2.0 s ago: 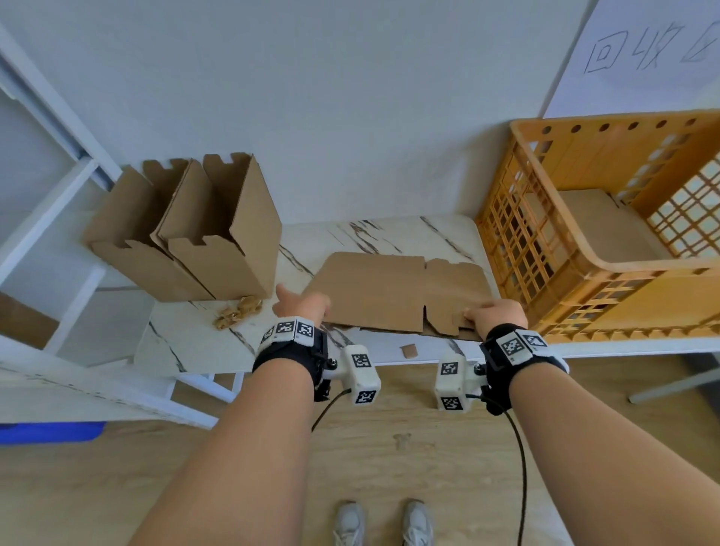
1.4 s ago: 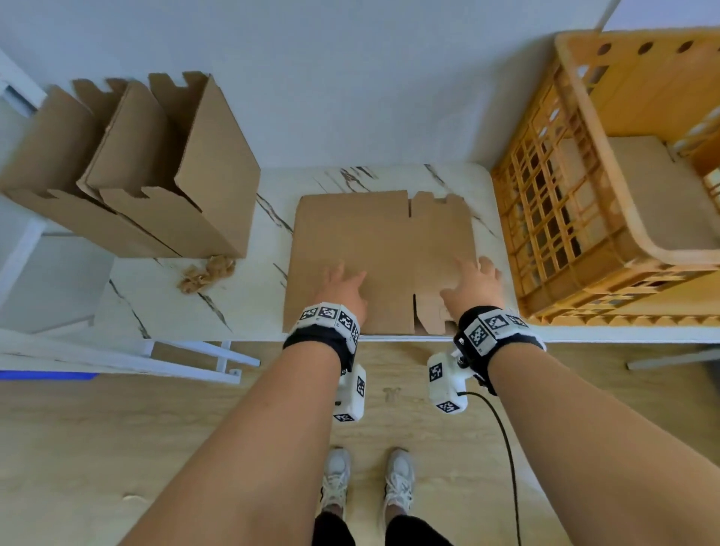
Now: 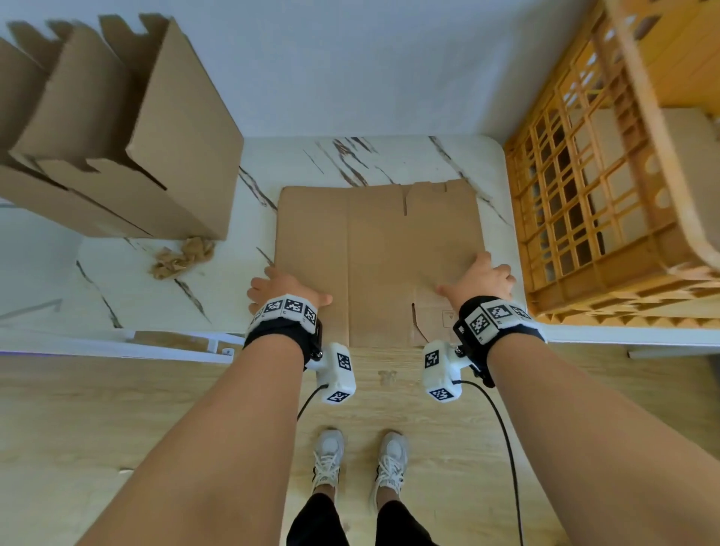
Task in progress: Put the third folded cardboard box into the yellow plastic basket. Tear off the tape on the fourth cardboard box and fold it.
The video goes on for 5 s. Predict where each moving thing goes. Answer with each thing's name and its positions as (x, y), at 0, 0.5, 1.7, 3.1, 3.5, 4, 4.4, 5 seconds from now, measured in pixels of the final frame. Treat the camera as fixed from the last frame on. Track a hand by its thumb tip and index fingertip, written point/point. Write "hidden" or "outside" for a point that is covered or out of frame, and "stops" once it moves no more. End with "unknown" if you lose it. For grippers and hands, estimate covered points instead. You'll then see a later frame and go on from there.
flattened brown cardboard box: (378, 261) (360, 232) hidden hidden hidden outside stops
left hand: (327, 299)/(266, 274) (247, 247)/(236, 246) outside unknown
right hand: (438, 288)/(483, 260) (456, 232)/(500, 188) outside unknown

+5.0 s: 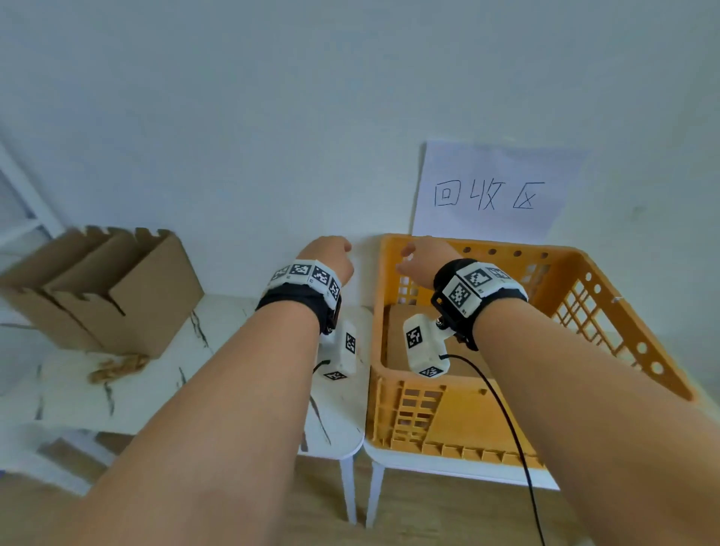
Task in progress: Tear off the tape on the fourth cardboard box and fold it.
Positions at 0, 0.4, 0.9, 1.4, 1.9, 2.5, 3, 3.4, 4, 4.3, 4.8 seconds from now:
brown cardboard box with notched flaps: (133, 293) (133, 293) (133, 293) (180, 291) (204, 302) (279, 307) (269, 337) (254, 339) (256, 341) stops
left hand: (338, 258)/(351, 240) (128, 312)/(150, 293) (33, 314)/(59, 305) (43, 299)/(70, 280) (85, 275)/(89, 262) (145, 260)/(145, 271) (161, 299)/(150, 280) (213, 304)/(218, 285) (210, 303)/(217, 287) stops
right hand: (404, 262)/(404, 254) (220, 303)/(237, 285) (130, 300)/(138, 283) (104, 302)/(105, 293) (130, 265)/(133, 269) (236, 295)/(264, 280) (236, 318)/(249, 304) (242, 311)/(251, 300) (243, 307)/(240, 301) stops

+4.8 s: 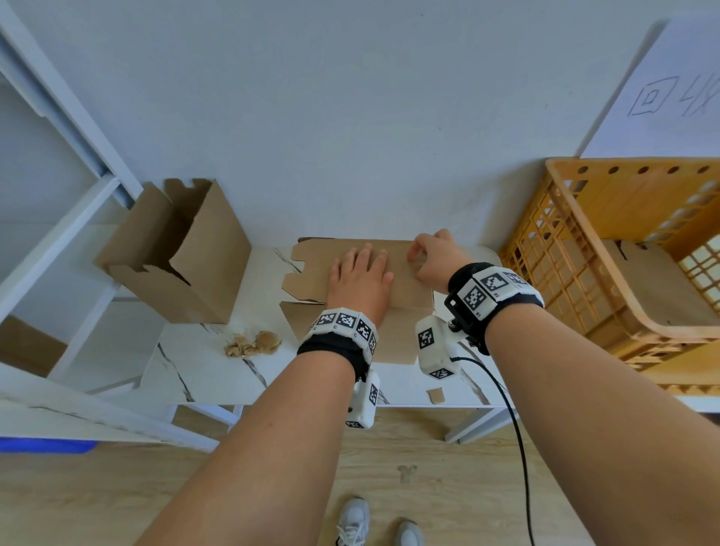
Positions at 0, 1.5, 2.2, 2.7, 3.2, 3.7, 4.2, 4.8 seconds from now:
right hand: (423, 267)/(410, 262) (415, 268)/(417, 265) (414, 273)/(410, 275) (413, 273)/(417, 272) (412, 266)/(419, 272) (408, 270)/(418, 273) (415, 265)/(417, 268) (420, 269)/(410, 270)

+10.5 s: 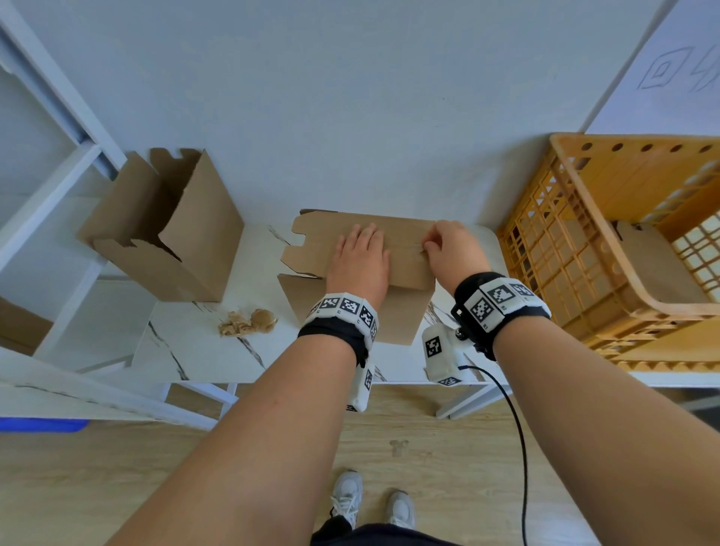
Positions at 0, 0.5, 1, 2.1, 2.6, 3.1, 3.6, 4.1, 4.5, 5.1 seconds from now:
brown cardboard box with notched flaps: (360, 274) (361, 272) (363, 273) (365, 273) (365, 275) (365, 274) (361, 261) (385, 247) (383, 248) (395, 266)
strip of clear packing tape: hidden hidden (420, 258) (420, 258) (434, 270) (436, 274) (434, 244) (388, 216) (381, 227) (393, 247)
left hand: (384, 247)/(378, 226) (385, 245)/(379, 226) (387, 247)/(382, 227) (385, 246)/(388, 231) (383, 251)/(387, 229) (385, 248)/(387, 229) (373, 232)/(369, 217) (366, 194)/(345, 199) (369, 203)/(340, 208) (331, 230)/(334, 252)
right hand: (432, 240)/(426, 243) (434, 245)/(423, 247) (450, 255)/(439, 257) (453, 272)/(440, 264) (440, 275)/(438, 274) (440, 275)/(448, 270) (445, 246)/(455, 243) (389, 217)/(411, 212) (388, 233)/(406, 234) (416, 253)/(436, 246)

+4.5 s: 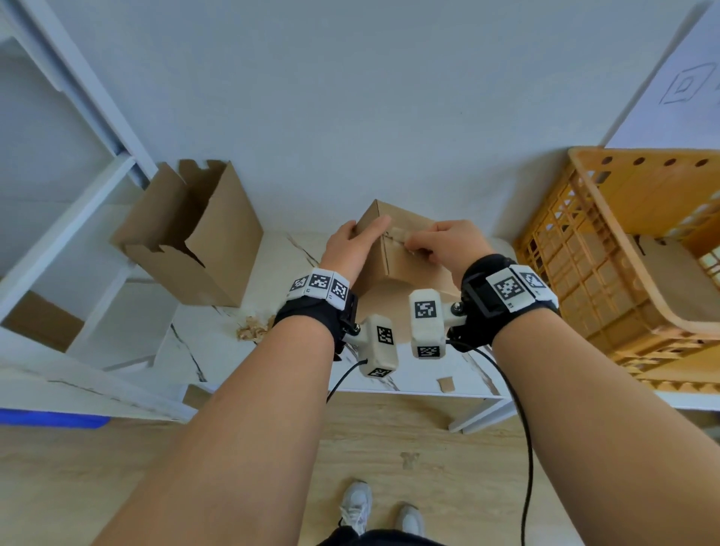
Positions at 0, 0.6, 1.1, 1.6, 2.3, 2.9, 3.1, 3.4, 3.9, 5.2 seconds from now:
brown cardboard box with notched flaps: (399, 259) (411, 276) (415, 282) (415, 281) (409, 281) (405, 285) stops
strip of clear packing tape: (398, 238) (410, 258) (409, 270) (427, 269) (425, 269) (453, 263) (456, 266) (477, 274) (510, 279) (494, 274)
left hand: (387, 215)/(358, 219) (349, 240)/(351, 261) (366, 253)/(327, 243) (366, 253)/(348, 237) (383, 257)/(372, 235) (390, 251)/(388, 232) (412, 259)/(403, 234) (411, 259)/(402, 233) (410, 260)/(404, 233) (450, 258)/(449, 237)
right hand: (404, 244)/(423, 245) (432, 264)/(453, 258) (431, 276)/(443, 272) (466, 278)/(442, 263) (446, 263)/(436, 260) (494, 263)/(484, 259) (498, 268)/(484, 260) (519, 290)/(504, 274) (562, 287)/(543, 277) (525, 284)/(530, 268)

